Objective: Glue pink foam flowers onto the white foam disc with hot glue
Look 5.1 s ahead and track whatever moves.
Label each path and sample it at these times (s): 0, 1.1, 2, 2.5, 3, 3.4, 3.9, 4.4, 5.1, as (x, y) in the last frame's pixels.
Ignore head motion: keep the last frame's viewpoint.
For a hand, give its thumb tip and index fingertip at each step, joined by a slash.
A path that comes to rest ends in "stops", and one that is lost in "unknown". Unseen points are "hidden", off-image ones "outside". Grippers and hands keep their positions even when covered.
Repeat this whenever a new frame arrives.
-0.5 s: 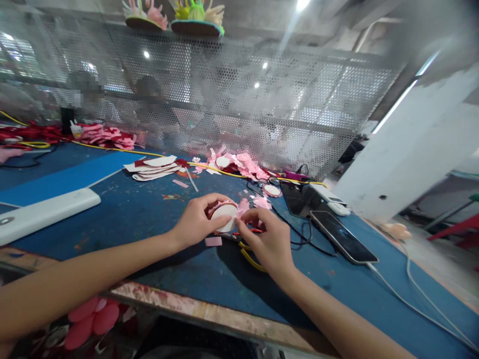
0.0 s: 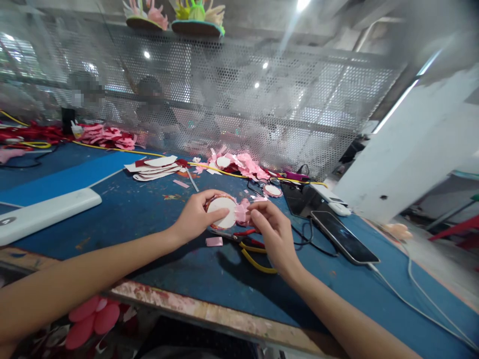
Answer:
white disc with pink petals: (222, 212) (222, 212) (221, 210) (222, 215) (211, 196) (208, 199) (209, 200) (210, 200) (219, 208)
small pink ribbon piece: (214, 241) (214, 241) (214, 241) (214, 241) (214, 241) (214, 241) (220, 236) (223, 251) (238, 215)
small pink ribbon piece: (241, 212) (242, 211) (240, 212) (240, 214) (228, 192) (222, 193) (223, 196) (225, 198) (235, 204)
left hand: (230, 211)/(231, 200) (231, 211)/(231, 199) (229, 210)/(230, 198) (230, 215)/(233, 205) (217, 193)/(217, 184) (212, 196)/(212, 188) (212, 197)/(213, 190) (215, 199)/(214, 190) (227, 209)/(226, 195)
right hand: (249, 211)/(247, 213) (237, 216)/(245, 215) (240, 214)/(245, 213) (237, 218)/(240, 222) (238, 218)/(241, 219) (216, 243)/(211, 234) (231, 238)/(225, 239) (244, 274)/(228, 272) (238, 214)/(247, 210)

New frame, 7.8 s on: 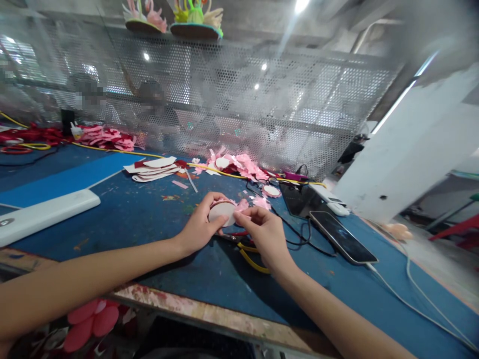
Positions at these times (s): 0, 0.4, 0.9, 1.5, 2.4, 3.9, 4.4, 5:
white disc with pink petals: (222, 214) (222, 215) (222, 216) (221, 216) (222, 212) (223, 211) (220, 208) (217, 202)
small pink ribbon piece: (238, 211) (238, 212) (238, 213) (238, 214) (238, 215) (239, 220) (239, 218) (228, 234)
small pink ribbon piece: hidden hidden hidden hidden hidden hidden (237, 206) (226, 221)
left hand: (230, 216)/(227, 202) (231, 217)/(227, 204) (230, 217)/(226, 202) (230, 217)/(226, 203) (232, 213)/(224, 199) (231, 213)/(226, 199) (230, 209)/(223, 196) (224, 203)/(215, 191)
right hand: (234, 212)/(240, 217) (234, 214)/(240, 219) (233, 216)/(239, 222) (232, 218)/(238, 223) (233, 218)/(239, 221) (242, 216)/(240, 218) (241, 211)/(243, 209) (228, 237)/(233, 219)

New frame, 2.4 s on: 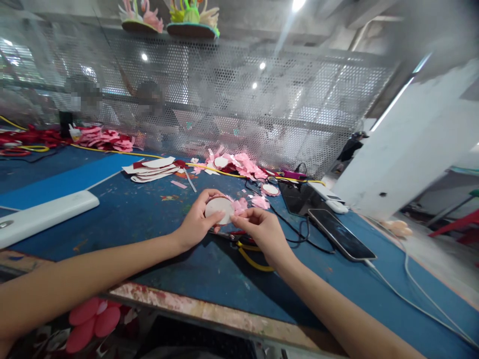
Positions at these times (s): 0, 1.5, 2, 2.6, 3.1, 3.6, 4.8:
white disc with pink petals: (219, 210) (220, 210) (218, 207) (214, 201) (208, 209) hidden hidden
small pink ribbon piece: (235, 213) (236, 218) (236, 216) (226, 233) (228, 228) hidden (227, 268)
small pink ribbon piece: hidden hidden (234, 204) (224, 220) (221, 220) (230, 219) (231, 208)
left hand: (229, 211)/(222, 198) (229, 212)/(224, 197) (227, 207)/(221, 195) (221, 201)/(213, 190) (213, 206)/(214, 198) (231, 213)/(228, 217) (231, 206)/(218, 196)
right hand: (230, 216)/(237, 220) (240, 214)/(238, 217) (238, 210)/(240, 207) (226, 235)/(231, 217) (230, 227)/(232, 211) (236, 221)/(237, 206) (227, 218)/(229, 210)

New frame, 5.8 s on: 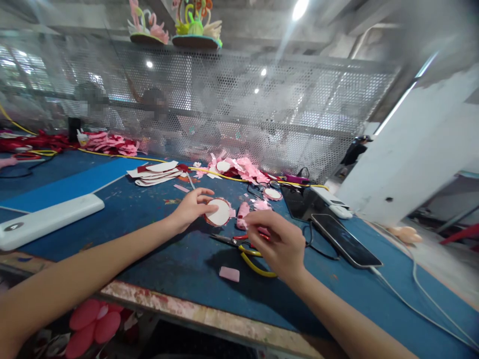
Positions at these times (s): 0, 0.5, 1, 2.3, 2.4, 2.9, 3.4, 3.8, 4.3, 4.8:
white disc with pink petals: (218, 211) (220, 206) (221, 207) (226, 211) (226, 211) (212, 193) (204, 191) (208, 194) (207, 193) (205, 190)
small pink ribbon piece: (246, 221) (240, 212) (239, 211) (242, 211) (244, 209) (223, 184) (217, 185) (221, 190) (221, 190) (219, 185)
left hand: (219, 207)/(213, 194) (220, 201)/(210, 190) (222, 203)/(211, 191) (225, 205)/(215, 193) (225, 205)/(218, 194) (211, 190)/(203, 185) (210, 190)/(206, 182) (214, 194)/(211, 186) (213, 193)/(210, 186) (210, 190)/(209, 185)
right hand: (250, 225)/(245, 225) (242, 214)/(242, 211) (238, 216)/(245, 209) (241, 214)/(245, 211) (239, 217)/(246, 213) (253, 226)/(249, 215) (250, 215)/(251, 213) (240, 219)/(248, 225) (242, 221)/(248, 226) (249, 223)/(249, 222)

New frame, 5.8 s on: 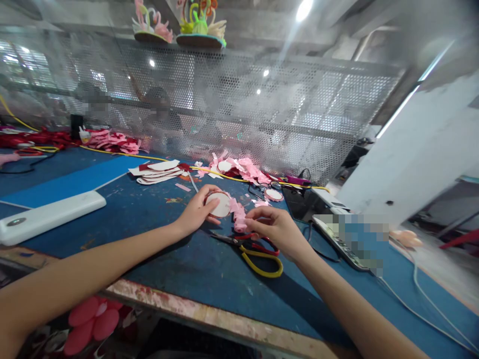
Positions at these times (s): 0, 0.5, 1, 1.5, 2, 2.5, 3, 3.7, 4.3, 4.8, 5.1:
white disc with pink petals: (219, 204) (224, 212) (224, 213) (225, 215) (226, 215) (222, 209) (227, 208) (227, 205) (227, 211) stops
small pink ribbon piece: (240, 220) (240, 219) (240, 220) (240, 221) (242, 218) (242, 216) (247, 213) (248, 204) stops
left hand: (222, 199)/(219, 192) (229, 208)/(227, 200) (229, 209)/(228, 200) (231, 211)/(230, 202) (231, 211)/(229, 203) (228, 209)/(224, 198) (224, 214)/(225, 212) (220, 210)/(229, 213) (223, 216)/(229, 217) stops
right hand: (243, 220)/(247, 222) (241, 217)/(251, 217) (240, 219)/(249, 213) (239, 221)/(247, 215) (240, 221)/(247, 215) (253, 205)/(254, 211) (262, 200)/(257, 208) (235, 229)/(237, 231) (247, 213)/(248, 222) stops

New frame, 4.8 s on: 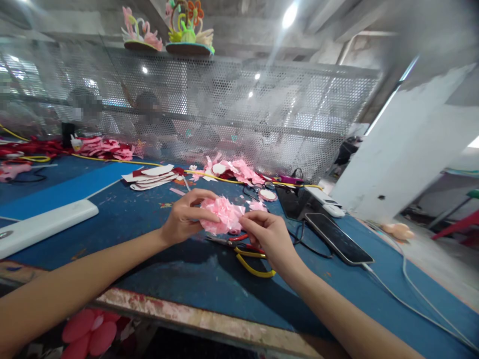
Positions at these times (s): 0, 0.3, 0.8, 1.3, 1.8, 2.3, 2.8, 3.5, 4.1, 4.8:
white disc with pink petals: (219, 215) (218, 213) (219, 214) (222, 205) (216, 211) (219, 207) (220, 208) (220, 209) (222, 212) (219, 208)
small pink ribbon piece: (239, 210) (239, 208) (239, 210) (241, 197) (234, 228) (236, 218) (236, 220) (236, 220) (236, 222) (234, 219)
left hand: (214, 221)/(220, 221) (214, 218)/(221, 220) (214, 220)/(219, 221) (220, 213)/(219, 201) (216, 210)/(214, 215) (210, 211)/(223, 200) (219, 211)/(216, 189) (219, 212)/(215, 194) (221, 214)/(217, 196) (218, 211)/(213, 194)
right hand: (237, 217)/(240, 224) (239, 217)/(241, 223) (241, 212)/(246, 229) (248, 204)/(245, 215) (252, 201)/(245, 215) (247, 205)/(247, 217) (241, 215)/(242, 218) (238, 215)/(240, 223) (235, 218)/(240, 226) (235, 217)/(239, 230)

